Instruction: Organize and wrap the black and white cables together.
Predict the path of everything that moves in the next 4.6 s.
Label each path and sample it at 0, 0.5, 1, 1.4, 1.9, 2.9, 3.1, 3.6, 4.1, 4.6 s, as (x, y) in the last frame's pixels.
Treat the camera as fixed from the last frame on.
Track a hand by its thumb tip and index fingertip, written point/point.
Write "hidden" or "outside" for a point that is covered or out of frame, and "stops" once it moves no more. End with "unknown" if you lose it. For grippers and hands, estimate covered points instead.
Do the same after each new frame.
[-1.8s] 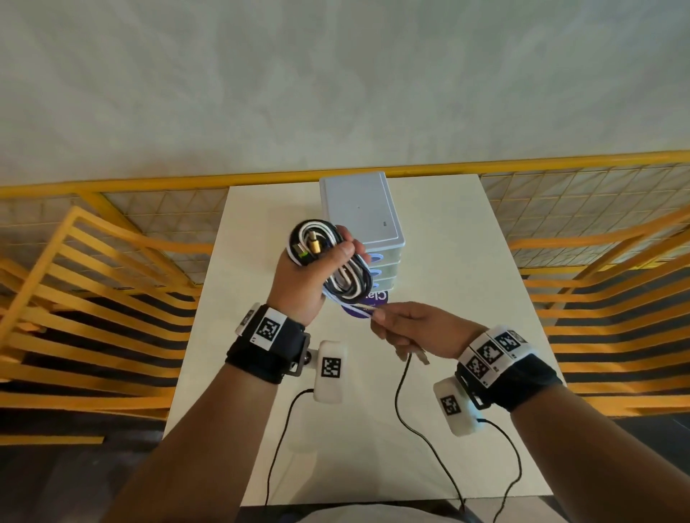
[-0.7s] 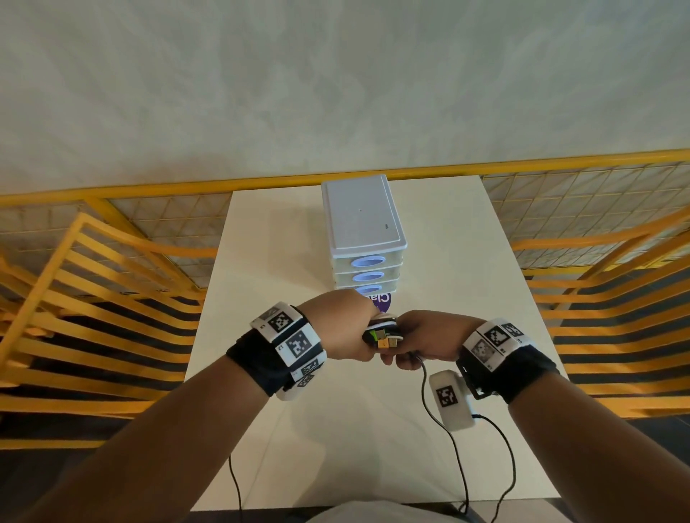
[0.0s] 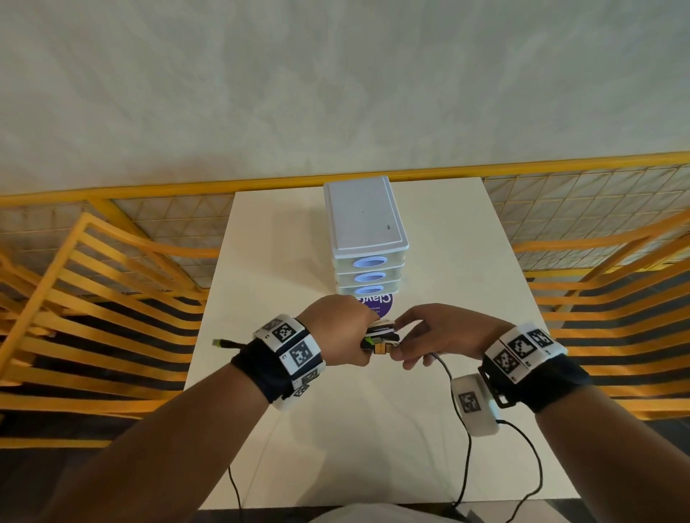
black and white cable bundle: (379, 338) (377, 321) (379, 330) (395, 364) (394, 364) (366, 308) (368, 304) (361, 291) (322, 282) (370, 309)
left hand: (367, 349)/(366, 336) (365, 341)/(378, 327) (380, 351)/(393, 293) (375, 357)/(410, 297) (376, 369)/(418, 296) (383, 312)/(394, 293) (393, 305)/(399, 286) (374, 289)/(382, 276) (343, 280)/(338, 278) (364, 327)/(353, 319)
right hand: (393, 357)/(389, 335) (364, 335)/(372, 338) (378, 339)/(375, 341) (394, 358)/(381, 365) (383, 375)/(382, 379) (376, 338)/(381, 349) (374, 336)/(379, 347) (363, 331)/(365, 330) (400, 310)/(416, 333) (393, 299)/(391, 329)

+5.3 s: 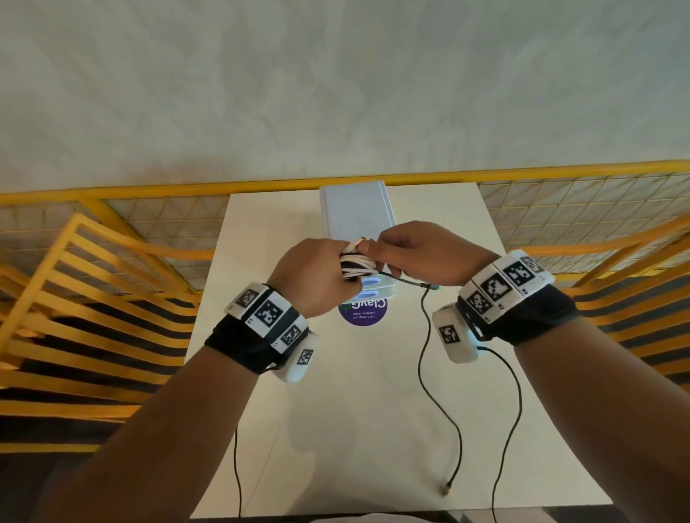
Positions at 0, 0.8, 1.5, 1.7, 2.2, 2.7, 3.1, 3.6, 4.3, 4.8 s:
black and white cable bundle: (358, 263) (375, 330) (373, 312) (388, 282) (362, 288) (334, 276) (348, 291) (371, 305) (375, 322) (381, 332)
left hand: (356, 276)/(357, 267) (362, 341)/(393, 267) (377, 330)/(355, 247) (347, 325)/(338, 330) (393, 290)/(396, 269) (357, 274)/(357, 264) (355, 312)/(343, 309) (366, 317)/(365, 300) (375, 323)/(391, 273) (381, 341)/(404, 271)
right hand: (363, 237)/(391, 270) (375, 351)/(374, 351) (392, 337)/(393, 339) (399, 312)/(401, 320) (372, 329)/(379, 336) (383, 327)/(388, 347) (407, 296)/(418, 321) (391, 282)/(398, 308) (367, 335)/(375, 333) (379, 351)/(376, 355)

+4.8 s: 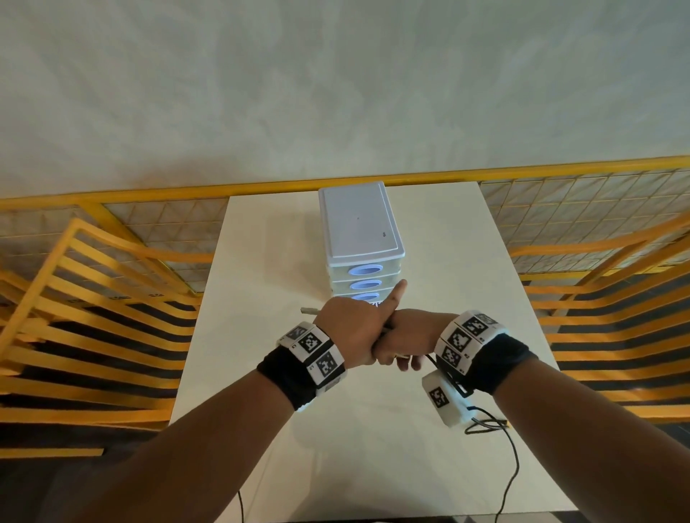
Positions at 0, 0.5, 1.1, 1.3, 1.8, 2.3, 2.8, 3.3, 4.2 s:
black and white cable bundle: (382, 336) (385, 321) (359, 299) (362, 298) (322, 284) (354, 310) (352, 304) (355, 312) (377, 332)
left hand: (382, 346)/(405, 274) (386, 339)/(402, 271) (378, 289)/(388, 269) (380, 289)/(381, 279) (344, 273)/(343, 272) (348, 328)/(341, 324) (346, 306)/(333, 312) (345, 315)/(341, 316) (368, 342)/(379, 289)
right hand: (381, 356)/(377, 360) (390, 346)/(384, 346) (365, 342)/(362, 335) (364, 341)/(361, 337) (389, 315)/(400, 338) (402, 292)/(411, 315) (395, 290)/(390, 313) (379, 299)/(375, 321) (364, 364)/(363, 333)

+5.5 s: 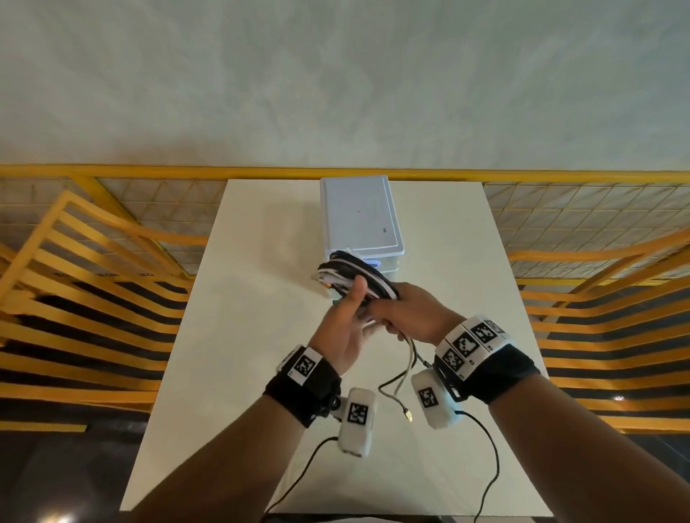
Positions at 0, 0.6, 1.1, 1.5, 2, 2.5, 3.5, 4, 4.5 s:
black and white cable bundle: (358, 279) (328, 263) (317, 273) (361, 306) (355, 300) (337, 290) (296, 277) (338, 291) (338, 299)
left hand: (370, 273)/(390, 279) (354, 257)/(351, 250) (340, 284)/(338, 263) (381, 328)/(382, 307) (378, 314)/(374, 305) (362, 287)/(358, 281) (324, 266)/(320, 267) (363, 299)/(361, 284) (363, 303)/(364, 290)
right hand: (373, 311)/(377, 316) (347, 318)/(369, 339) (392, 319)/(408, 344) (388, 312)/(401, 334) (386, 288)/(389, 304) (384, 268)/(366, 270) (366, 351)/(360, 364) (375, 298)/(376, 285) (380, 301)/(364, 293)

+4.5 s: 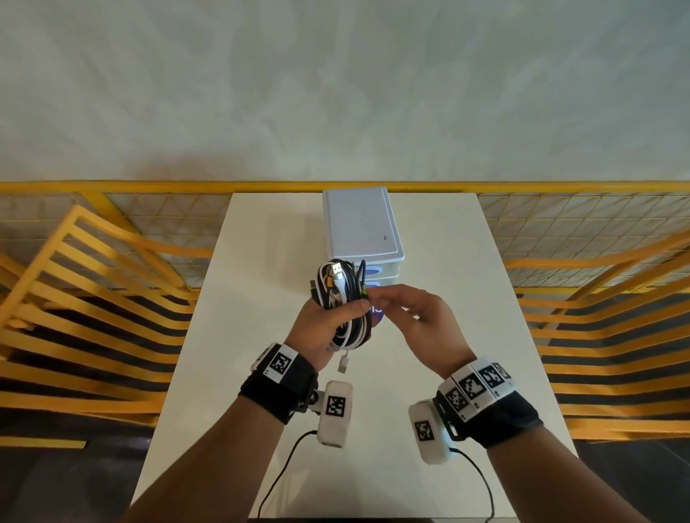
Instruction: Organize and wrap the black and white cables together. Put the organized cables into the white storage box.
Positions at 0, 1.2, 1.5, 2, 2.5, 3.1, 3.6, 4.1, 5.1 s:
black and white cable bundle: (343, 301) (395, 285) (389, 262) (372, 223) (376, 230) (373, 227) (372, 226) (378, 242) (377, 305)
clear drawer with blue handle: (372, 282) (372, 282) (372, 282) (372, 282) (370, 272) (369, 287) (369, 301) (366, 296) (366, 296)
left hand: (367, 304)/(367, 293) (403, 309)/(405, 305) (397, 287)/(397, 285) (354, 230)/(360, 216) (355, 235)/(360, 223) (351, 230)/(358, 218) (354, 229)/(357, 217) (368, 262)/(365, 241) (402, 304)/(375, 301)
right hand: (383, 302)/(368, 294) (384, 290)/(372, 285) (401, 263)/(379, 256) (375, 307)/(369, 302) (366, 293)/(362, 284) (367, 328)/(364, 317) (369, 334)/(362, 330) (373, 340)/(366, 351) (366, 285)/(360, 302)

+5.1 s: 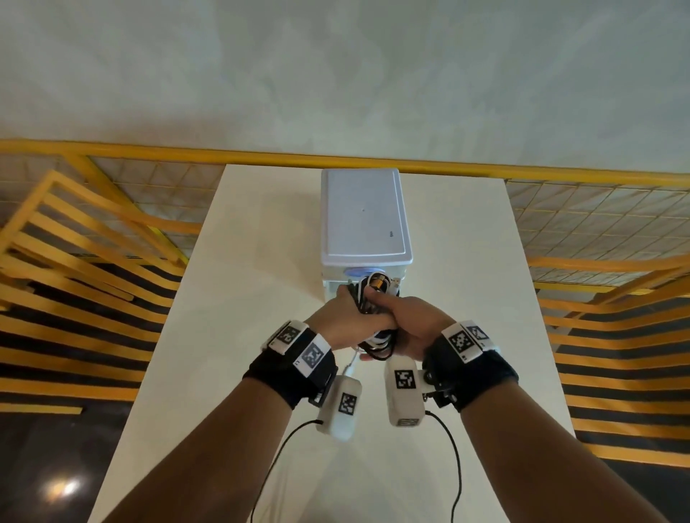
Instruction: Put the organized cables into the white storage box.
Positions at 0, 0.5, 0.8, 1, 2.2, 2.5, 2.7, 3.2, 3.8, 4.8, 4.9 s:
black and white cable bundle: (375, 315) (385, 314) (372, 314) (368, 314) (363, 310) (360, 316) (366, 314) (370, 311) stops
left hand: (404, 319)/(374, 306) (368, 334)/(364, 318) (349, 337)/(349, 329) (345, 337)/(344, 335) (354, 321)/(353, 309) (373, 352)/(375, 305) (365, 337)/(367, 312) (360, 335)/(368, 310) (361, 338)/(371, 313) (364, 334)/(371, 308) (361, 332)/(368, 303)
right hand: (363, 292)/(356, 310) (372, 302)/(375, 317) (352, 301)/(366, 313) (347, 305)/(363, 315) (362, 315)/(363, 307) (363, 321)/(370, 296) (399, 305)/(381, 294) (402, 359)/(407, 346) (397, 306)/(400, 297) (388, 307)/(386, 302) (387, 304)/(387, 296)

